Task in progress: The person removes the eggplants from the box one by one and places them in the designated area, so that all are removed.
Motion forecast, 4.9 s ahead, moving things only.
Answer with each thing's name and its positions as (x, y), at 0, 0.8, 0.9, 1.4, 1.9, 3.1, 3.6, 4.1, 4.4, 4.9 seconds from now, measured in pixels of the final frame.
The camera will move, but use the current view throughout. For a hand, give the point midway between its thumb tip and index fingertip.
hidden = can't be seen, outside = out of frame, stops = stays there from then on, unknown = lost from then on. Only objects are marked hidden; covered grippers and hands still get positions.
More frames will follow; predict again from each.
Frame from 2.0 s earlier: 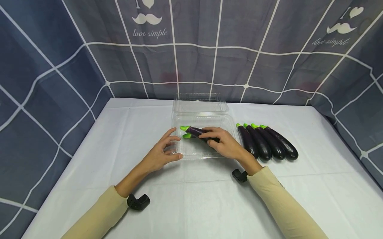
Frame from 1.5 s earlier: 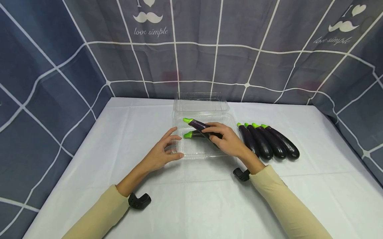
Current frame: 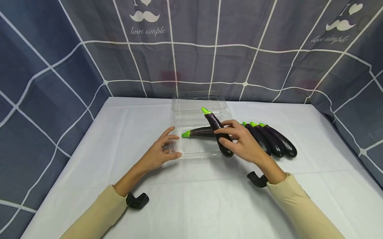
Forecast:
dark purple eggplant with green stem: (219, 131) (233, 135) (235, 135) (246, 138) (263, 141) (293, 136) (295, 134) (297, 134) (297, 135) (295, 139)
right hand: (217, 136) (231, 141) (233, 141) (242, 144) (261, 146) (289, 139) (293, 137) (295, 135) (295, 136) (293, 137)

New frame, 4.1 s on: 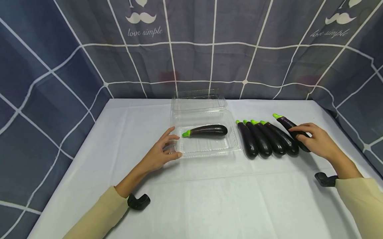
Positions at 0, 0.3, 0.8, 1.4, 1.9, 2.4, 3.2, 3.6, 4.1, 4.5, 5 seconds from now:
right hand: (295, 132) (296, 133) (294, 134) (293, 135) (296, 137) (297, 138) (288, 135) (275, 138) (261, 139) (249, 138) (235, 136)

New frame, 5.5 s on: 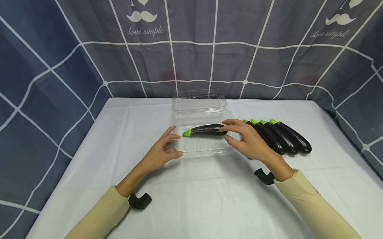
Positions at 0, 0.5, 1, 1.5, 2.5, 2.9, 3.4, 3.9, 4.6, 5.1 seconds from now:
dark purple eggplant with green stem: (206, 130) (206, 130) (205, 131) (204, 132) (205, 135) (206, 134) (205, 132) (206, 128) (212, 127) (222, 127)
right hand: (222, 135) (207, 133) (204, 135) (202, 138) (203, 142) (203, 140) (204, 138) (206, 134) (212, 133) (222, 133)

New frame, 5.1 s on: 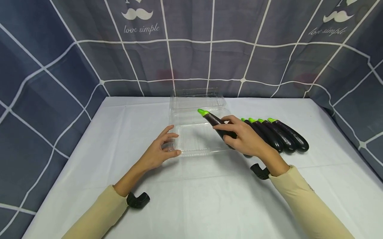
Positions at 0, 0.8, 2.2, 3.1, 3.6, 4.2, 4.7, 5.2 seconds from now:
dark purple eggplant with green stem: (220, 126) (236, 131) (265, 131) (292, 136) (307, 129) (309, 127) (307, 129) (305, 131)
right hand: (220, 132) (235, 136) (266, 136) (294, 141) (306, 133) (309, 130) (307, 131) (305, 132)

